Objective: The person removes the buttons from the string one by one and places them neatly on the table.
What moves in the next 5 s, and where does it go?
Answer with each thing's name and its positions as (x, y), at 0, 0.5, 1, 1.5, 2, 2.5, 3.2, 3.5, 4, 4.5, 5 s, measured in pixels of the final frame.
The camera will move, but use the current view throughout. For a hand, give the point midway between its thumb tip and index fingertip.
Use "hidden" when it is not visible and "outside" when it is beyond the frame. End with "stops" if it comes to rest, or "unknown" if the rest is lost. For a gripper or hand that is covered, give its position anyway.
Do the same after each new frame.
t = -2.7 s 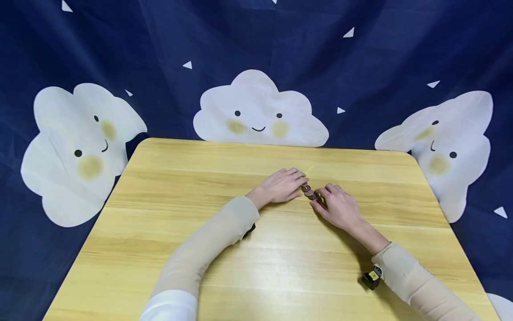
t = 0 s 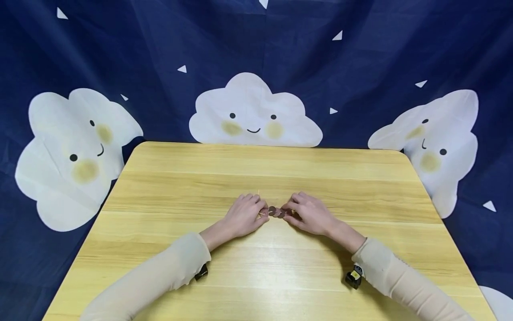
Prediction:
pink button: hidden (262, 213) (262, 213) (262, 214) (262, 214) (257, 213) (249, 209) (245, 207) (239, 204) (232, 202) (224, 196)
left hand: (265, 217) (263, 218) (262, 216) (261, 217) (261, 217) (257, 217) (249, 213) (245, 211) (240, 208) (231, 205) (223, 199)
right hand: (283, 215) (279, 216) (271, 214) (267, 214) stops

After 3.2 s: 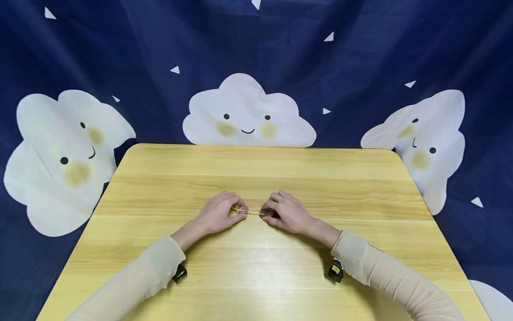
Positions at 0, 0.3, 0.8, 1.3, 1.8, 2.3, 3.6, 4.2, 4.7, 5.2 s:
pink button: (244, 210) (240, 208) (234, 204) (226, 203) (219, 197) (214, 184) (225, 176) stops
left hand: (244, 213) (240, 212) (235, 208) (226, 206) (218, 200) (213, 187) (224, 178) (227, 182) (239, 200) (250, 215)

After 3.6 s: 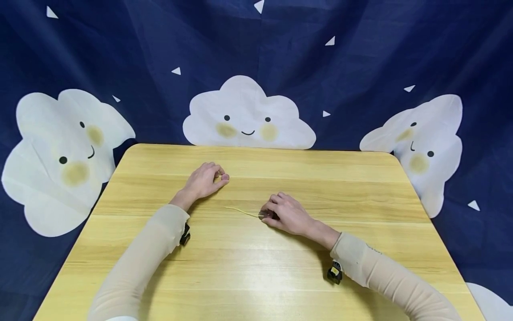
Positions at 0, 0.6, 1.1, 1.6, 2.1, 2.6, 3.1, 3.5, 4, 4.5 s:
left hand: (224, 179) (227, 183) (238, 201) (250, 216) (252, 219) (252, 219) (252, 220) (255, 219) (261, 218) (263, 219)

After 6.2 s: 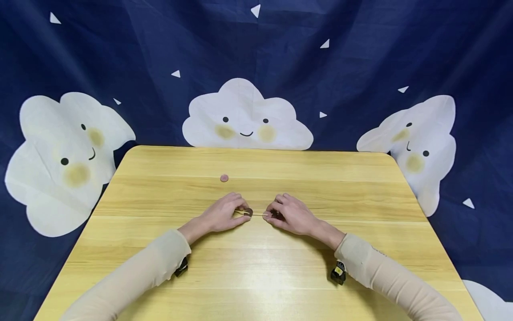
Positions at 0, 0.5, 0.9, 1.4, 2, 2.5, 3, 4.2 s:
dark brown button: (248, 212) (245, 211) (240, 210) (233, 209) (226, 206) (219, 201) (213, 192) (214, 178)
left hand: (247, 216) (244, 215) (239, 213) (232, 212) (225, 209) (218, 204) (212, 195) (211, 179)

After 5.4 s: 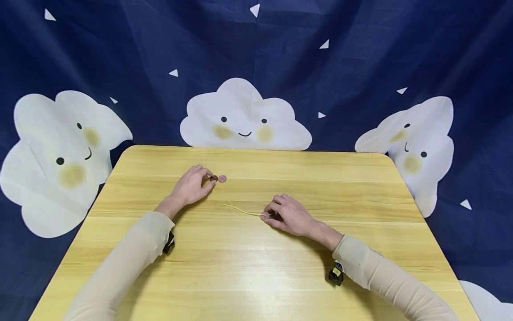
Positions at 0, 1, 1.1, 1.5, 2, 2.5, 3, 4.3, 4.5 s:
left hand: (211, 180) (244, 208) (247, 210) (255, 216) (259, 218) (257, 218) (256, 218) (264, 218) (265, 218)

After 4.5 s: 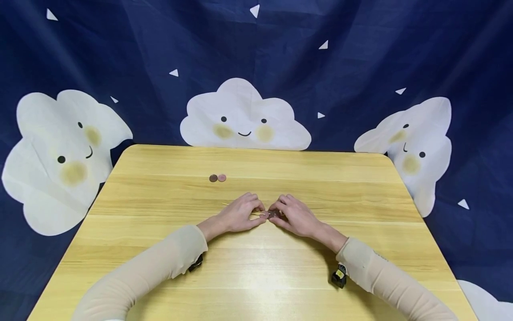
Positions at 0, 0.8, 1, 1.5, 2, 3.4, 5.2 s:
pink button: (265, 215) (263, 214) (263, 214) (260, 214) (255, 212) (241, 209) (224, 204)
left hand: (264, 217) (263, 218) (263, 217) (259, 217) (254, 216) (241, 212) (224, 206)

